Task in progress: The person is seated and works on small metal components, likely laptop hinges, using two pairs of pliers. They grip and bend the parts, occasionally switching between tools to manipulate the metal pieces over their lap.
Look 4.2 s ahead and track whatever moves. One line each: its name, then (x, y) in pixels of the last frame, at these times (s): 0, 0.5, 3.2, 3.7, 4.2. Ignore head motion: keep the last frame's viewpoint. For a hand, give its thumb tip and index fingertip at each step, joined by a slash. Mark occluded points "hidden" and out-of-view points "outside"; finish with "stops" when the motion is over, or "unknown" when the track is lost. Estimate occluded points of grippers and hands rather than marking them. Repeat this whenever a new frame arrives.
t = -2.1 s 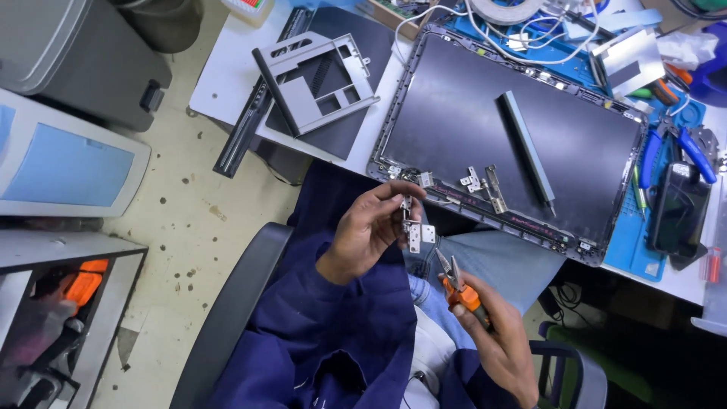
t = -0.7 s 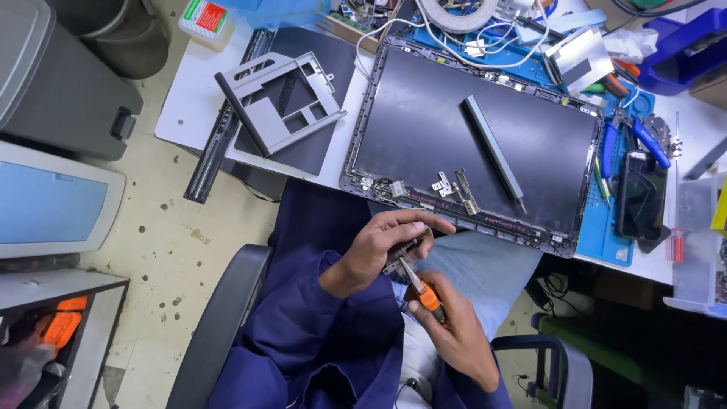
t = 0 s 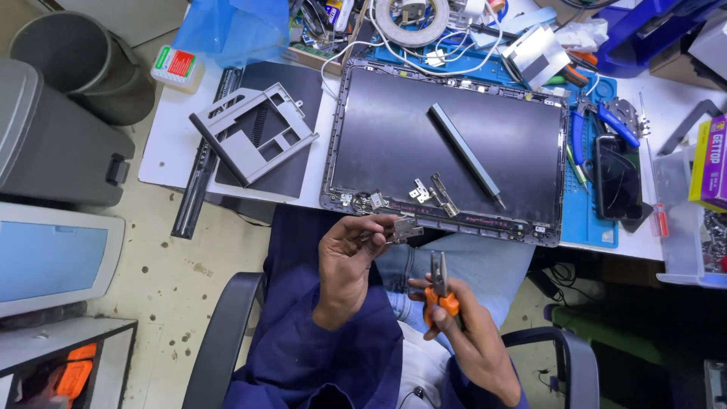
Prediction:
metal laptop hinge: (400, 231) (410, 229) hidden hidden (494, 274)
orange needle-nose pliers: (441, 299) (424, 295) hidden hidden (458, 305)
left hand: (383, 237)/(379, 230) (389, 237)/(394, 214) unknown
right hand: (435, 306)/(423, 281) (416, 302)/(414, 290) unknown

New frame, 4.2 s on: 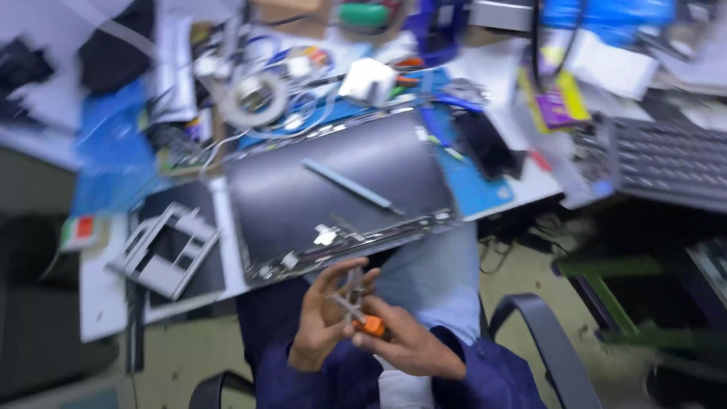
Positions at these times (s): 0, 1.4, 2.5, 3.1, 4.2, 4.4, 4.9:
metal laptop hinge: (353, 286) (341, 300) (340, 303) (358, 290) (347, 286) (352, 289) (334, 287)
orange needle-nose pliers: (367, 323) (333, 336) (339, 326) (332, 311) (322, 308) (327, 310) (316, 308)
orange combination pliers: (406, 73) (406, 73) (406, 73) (406, 73) (387, 64) (391, 67) (385, 21)
left hand: (348, 329)/(347, 265) (344, 369)/(349, 324) (352, 337)/(354, 328) (353, 309)/(332, 323) (338, 303)/(326, 305) (340, 305)/(329, 299) (338, 305)/(322, 317)
right hand: (348, 336)/(346, 319) (355, 307)/(355, 274) (348, 297)/(343, 299) (368, 265)/(357, 251) (353, 91)/(352, 80) (350, 84)/(350, 70) (345, 23)/(346, 36)

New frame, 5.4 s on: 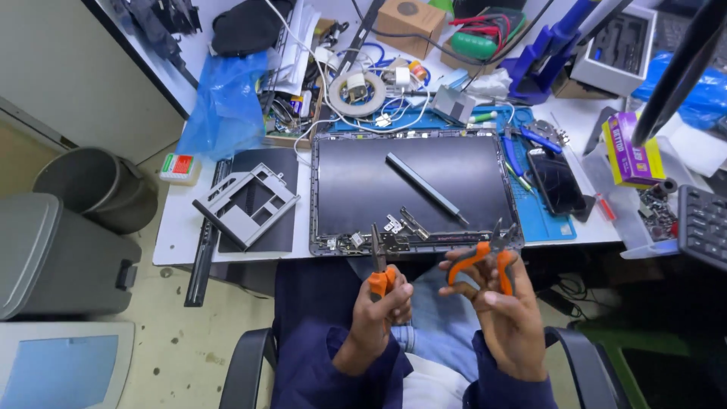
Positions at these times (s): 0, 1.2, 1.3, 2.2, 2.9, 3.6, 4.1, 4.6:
metal laptop hinge: (389, 242) (423, 266) (424, 266) (425, 278) (421, 281) (429, 283) (433, 284) (409, 277)
orange needle-nose pliers: (381, 276) (402, 288) (403, 288) (405, 296) (402, 300) (409, 302) (418, 302) (394, 297)
orange combination pliers: (491, 254) (437, 287) (438, 287) (438, 300) (440, 300) (446, 305) (453, 303) (436, 299)
left hand: (410, 289)/(395, 297) (421, 288)/(411, 301) (422, 289)/(411, 302) (425, 297)/(414, 306) (422, 301)/(412, 310) (432, 295)/(421, 312) (443, 306)/(428, 324) (419, 290)/(417, 298)
right hand: (484, 293)/(488, 260) (424, 285)/(430, 293) (425, 285)/(431, 294) (419, 297)/(421, 295) (420, 296)/(427, 294) (439, 291)/(445, 300) (447, 287)/(453, 292) (425, 302)/(433, 298)

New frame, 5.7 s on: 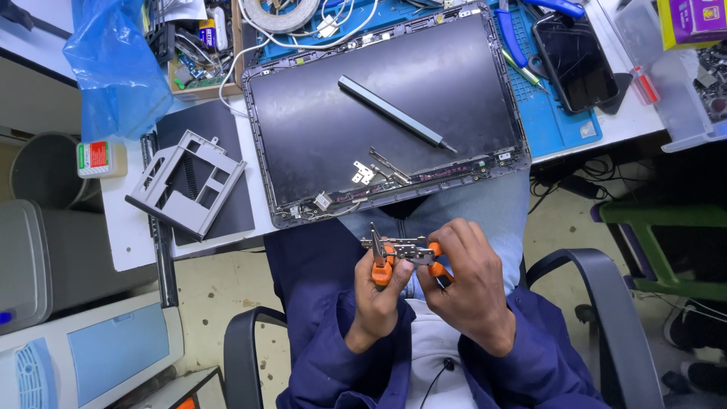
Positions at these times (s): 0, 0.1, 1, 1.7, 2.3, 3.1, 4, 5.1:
metal laptop hinge: (400, 245) (400, 246) (396, 251) (397, 252) (403, 248) (364, 230) (372, 243) (375, 194)
orange needle-nose pliers: (382, 267) (382, 267) (380, 271) (382, 272) (386, 270) (363, 260) (367, 265) (357, 218)
orange combination pliers: (433, 259) (433, 259) (425, 263) (424, 264) (430, 263) (424, 263) (412, 259) (409, 205)
left hand: (409, 261)/(398, 272) (409, 261)/(397, 273) (403, 261)/(402, 273) (408, 260)/(407, 271) (417, 260)/(409, 274) (394, 259)/(385, 274) (399, 270)/(396, 269) (386, 211)/(371, 240)
right hand: (421, 257)/(431, 251) (421, 256)/(431, 251) (417, 262)/(421, 258) (418, 265)/(419, 256) (434, 263)/(425, 257) (417, 290)/(411, 259) (409, 265)/(417, 244) (413, 214)/(408, 188)

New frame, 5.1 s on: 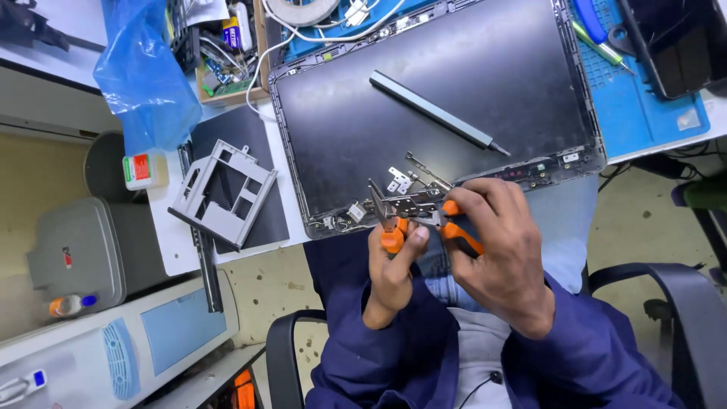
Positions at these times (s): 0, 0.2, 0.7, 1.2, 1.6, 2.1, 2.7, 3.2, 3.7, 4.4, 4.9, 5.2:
metal laptop hinge: (411, 207) (414, 204) (413, 215) (391, 175) outside (404, 159) (406, 174) (409, 185) (408, 183) (410, 185) (406, 180) (403, 173)
orange needle-nose pliers: (391, 234) (391, 234) (391, 241) (365, 223) (352, 110) (366, 196) (367, 205) (366, 209) (365, 207) (366, 209) (361, 207) (362, 203)
orange combination pliers: (450, 220) (452, 219) (453, 226) (461, 198) (490, 62) (450, 177) (457, 187) (461, 194) (460, 191) (463, 192) (454, 191) (452, 186)
left hand: (424, 227)/(407, 257) (423, 227)/(404, 254) (421, 232)/(399, 256) (415, 219)/(398, 237) (403, 122)/(384, 137) (395, 200)/(379, 213) (393, 204)/(373, 220) (391, 201)/(372, 218) (390, 201)/(370, 218) (391, 201)/(371, 218) (378, 200)/(368, 213) (379, 200)/(370, 213)
right hand: (455, 229)/(449, 202) (455, 226)/(453, 203) (461, 230)/(467, 221) (461, 200)/(474, 190) (479, 85)/(504, 64) (451, 195)/(463, 169) (461, 200)/(458, 179) (471, 209)/(468, 191) (469, 205)/(468, 186) (469, 203)/(475, 191) (460, 206)/(462, 191) (454, 195)/(464, 186)

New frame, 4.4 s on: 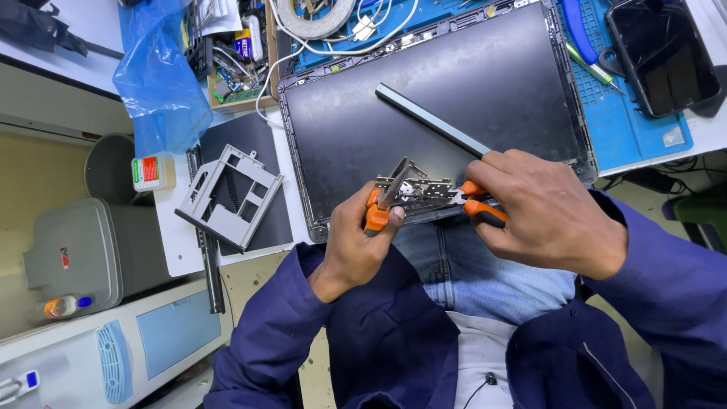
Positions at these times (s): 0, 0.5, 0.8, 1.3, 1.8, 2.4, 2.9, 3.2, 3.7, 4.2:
metal laptop hinge: (420, 191) (416, 186) (413, 180) (412, 174) (406, 179) (412, 188) (415, 181) (412, 183) (414, 191) (416, 196)
orange combination pliers: (471, 199) (461, 198) (460, 193) (458, 193) (460, 198) (463, 199) (464, 196) (458, 201) (464, 201) (467, 203)
right hand: (477, 210)/(482, 198) (467, 213)/(469, 198) (462, 202)/(472, 193) (461, 182)/(483, 185) (462, 224)/(458, 191) (463, 219)/(463, 190) (461, 197)/(474, 189) (458, 221)/(463, 193) (462, 221)/(466, 194) (471, 220)/(467, 201)

